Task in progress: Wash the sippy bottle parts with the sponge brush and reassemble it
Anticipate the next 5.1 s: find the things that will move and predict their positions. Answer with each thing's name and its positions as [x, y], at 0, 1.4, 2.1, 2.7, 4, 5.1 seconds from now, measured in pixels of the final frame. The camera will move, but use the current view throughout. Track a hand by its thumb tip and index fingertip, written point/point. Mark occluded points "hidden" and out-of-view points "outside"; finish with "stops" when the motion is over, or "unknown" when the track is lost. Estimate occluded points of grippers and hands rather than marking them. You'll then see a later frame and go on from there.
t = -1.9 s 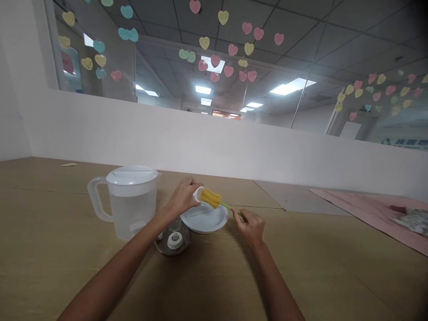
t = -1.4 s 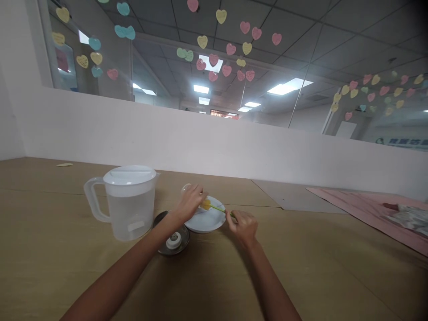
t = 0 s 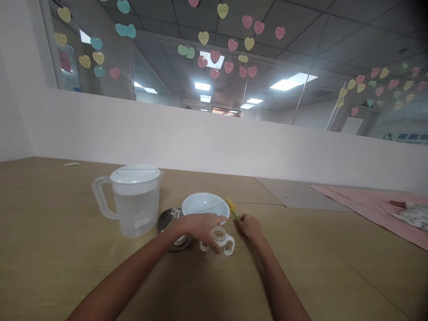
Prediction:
thin wire straw brush: [210, 208] [225, 172] [218, 173] [213, 180] [214, 182] hidden
weighted straw with round disc: hidden hidden [204, 188] [205, 190] [206, 192] [208, 197]
left hand: [221, 248]/[228, 219] [177, 207]/[177, 206] [207, 189]/[210, 193] [208, 191]/[213, 191] [211, 195]/[216, 195] [214, 189]/[217, 192]
right hand: [239, 219]/[241, 222] [223, 184]/[221, 181] [231, 170]/[242, 169] [215, 180]/[217, 179] [219, 177]/[215, 177] [213, 180]/[210, 185]

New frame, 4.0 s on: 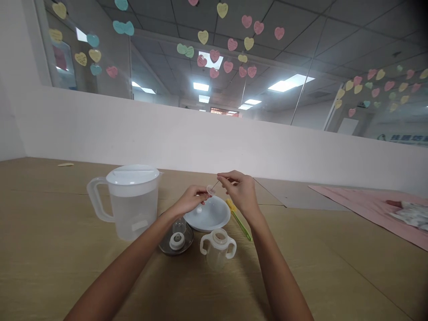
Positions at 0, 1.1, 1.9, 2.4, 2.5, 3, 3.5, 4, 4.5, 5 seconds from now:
thin wire straw brush: [217, 183] hidden hidden [220, 197] [219, 198] [200, 216] stops
weighted straw with round disc: [207, 193] [212, 199] [212, 186] [210, 197] [209, 198] [208, 195] [209, 208] [206, 218] [215, 200] [216, 204]
white screw collar ring: [177, 242] [177, 242] [177, 242] [177, 242] [177, 242] [177, 242] [177, 242] [177, 242] [177, 239] [188, 210]
clear silicone nipple: [177, 238] [177, 238] [177, 238] [177, 238] [177, 238] [177, 238] [177, 238] [177, 238] [177, 233] [188, 204]
left hand: [212, 196]/[217, 197] [215, 190]/[218, 193] [215, 187]/[217, 191] [212, 197]/[212, 203] [211, 198]/[212, 203] [210, 194]/[210, 195] [191, 213]/[188, 211] [184, 243]/[177, 234] [177, 236]/[179, 233] [185, 202]/[191, 207]
right hand: [220, 178]/[217, 178] [214, 180]/[211, 186] [355, 176]/[314, 182] [228, 188]/[227, 190] [227, 192]/[226, 190] [206, 197]/[205, 192] [210, 212]/[208, 211] [211, 225]/[208, 225] [215, 191]/[215, 197] [214, 203]/[212, 209]

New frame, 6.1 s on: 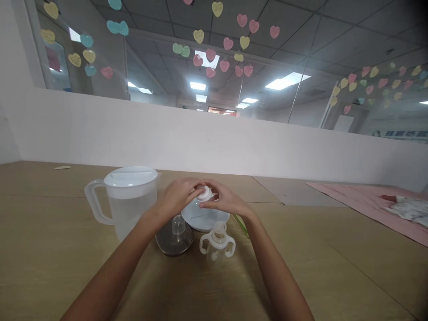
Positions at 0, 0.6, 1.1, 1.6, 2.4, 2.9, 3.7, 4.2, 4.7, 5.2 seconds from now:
weighted straw with round disc: [218, 237] [218, 237] [218, 237] [217, 252] [216, 248] [216, 248] [218, 250] stops
white screw collar ring: [205, 193] [208, 190] hidden hidden [233, 213] [231, 223] [219, 227] stops
clear silicone nipple: [203, 190] [208, 186] hidden hidden [233, 205] [233, 216] [220, 221] stops
left hand: [204, 190]/[207, 190] [205, 182]/[202, 172] [206, 195]/[217, 195] [237, 226]/[238, 229] [223, 239]/[227, 222] [223, 238]/[227, 222] [219, 246]/[225, 222] [216, 243]/[221, 231] [216, 244]/[217, 233] [214, 243]/[215, 235]
right hand: [202, 204]/[199, 185] [197, 190]/[197, 171] [207, 191]/[203, 188] [225, 180]/[232, 181] [228, 207]/[228, 205] [233, 221]/[230, 216] [222, 226]/[221, 223] [226, 224]/[215, 225] stops

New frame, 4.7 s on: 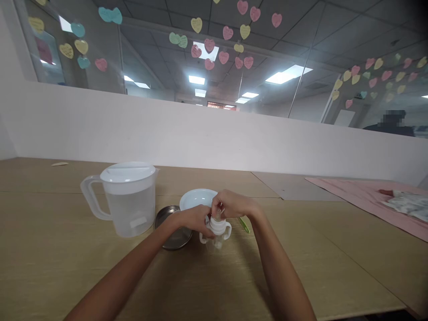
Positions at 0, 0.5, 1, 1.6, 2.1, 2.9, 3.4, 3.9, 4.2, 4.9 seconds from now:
weighted straw with round disc: [219, 243] [218, 243] [216, 244] [215, 243] [211, 245] [207, 243] stops
clear dome cap: hidden hidden hidden hidden hidden [176, 221] [186, 193] [214, 215] stops
left hand: [214, 239]/[215, 228] [212, 238]/[214, 229] [214, 239]/[218, 227] [214, 240]/[218, 224] [212, 239]/[215, 226] [180, 224]/[185, 207] [187, 203]/[188, 190] [216, 221]/[222, 214] [213, 221]/[215, 207] [212, 221]/[217, 201]
right hand: [224, 217]/[215, 220] [224, 216]/[213, 220] [207, 215]/[223, 219] [216, 213]/[216, 210] [213, 219]/[213, 210] [207, 216]/[218, 216] [207, 224]/[214, 217] [209, 225]/[215, 202] [207, 225]/[214, 200] [206, 224]/[212, 205]

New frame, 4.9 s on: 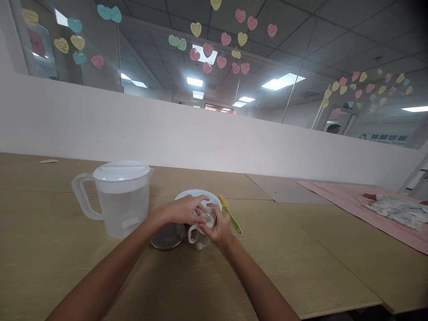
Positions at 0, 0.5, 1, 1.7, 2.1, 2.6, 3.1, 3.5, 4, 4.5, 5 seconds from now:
weighted straw with round disc: [200, 244] [198, 243] [199, 244] [198, 245] [199, 245] [199, 245] [198, 245] [199, 246] [203, 248] [205, 246] [205, 227]
white screw collar ring: [207, 220] [205, 223] [205, 224] [206, 224] [206, 225] [206, 224] [205, 223] [205, 224] [205, 224] [205, 220] [218, 203]
clear silicone nipple: hidden [207, 217] [206, 218] [206, 219] [207, 218] [207, 217] [206, 217] [206, 216] [207, 217] [205, 212] [223, 195]
clear dome cap: [208, 216] [207, 217] [209, 213] [222, 197] [210, 209] hidden hidden hidden hidden hidden hidden
left hand: [205, 221]/[211, 202] [190, 217]/[197, 190] [200, 239]/[199, 225] [199, 242]/[200, 228] [200, 244]/[202, 229] [200, 244]/[202, 229] [197, 241]/[197, 227] [198, 241]/[200, 228] [198, 243]/[201, 230] [198, 244]/[201, 229] [197, 246]/[210, 220]
right hand: [199, 225]/[206, 206] [216, 214]/[217, 196] [207, 218]/[208, 206] [219, 203]/[224, 190] [212, 214]/[204, 205] [212, 206]/[210, 218] [200, 228]/[209, 218] [211, 225]/[207, 207] [213, 227]/[209, 196] [210, 226]/[205, 212] [223, 208]/[219, 197]

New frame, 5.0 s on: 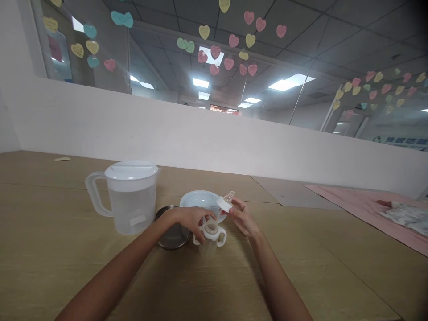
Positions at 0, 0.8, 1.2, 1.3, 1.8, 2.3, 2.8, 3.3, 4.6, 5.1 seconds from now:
weighted straw with round disc: [211, 228] [210, 189] [205, 209] [206, 211] hidden hidden hidden [209, 212] stops
white screw collar ring: [225, 204] [236, 195] [231, 196] [230, 196] [225, 201] [221, 204] [225, 207] [198, 211] [199, 215] [199, 215]
clear silicone nipple: [229, 197] [242, 190] [238, 191] [237, 191] [230, 197] [227, 202] [235, 203] [223, 208] hidden hidden
left hand: [203, 247]/[216, 221] [212, 190]/[213, 195] [204, 210]/[204, 213] [204, 213]/[204, 216] [220, 212]/[222, 195] [226, 212]/[227, 200] [228, 215]/[230, 207] [198, 216]/[203, 206] [108, 155]/[96, 163] unknown
right hand: [229, 210]/[225, 199] [240, 200]/[237, 193] [236, 202]/[234, 193] [235, 203]/[234, 194] [223, 206]/[228, 197] [226, 202]/[223, 197] [234, 197]/[229, 197] [221, 207]/[223, 205] [226, 204]/[223, 206] [227, 204]/[223, 206]

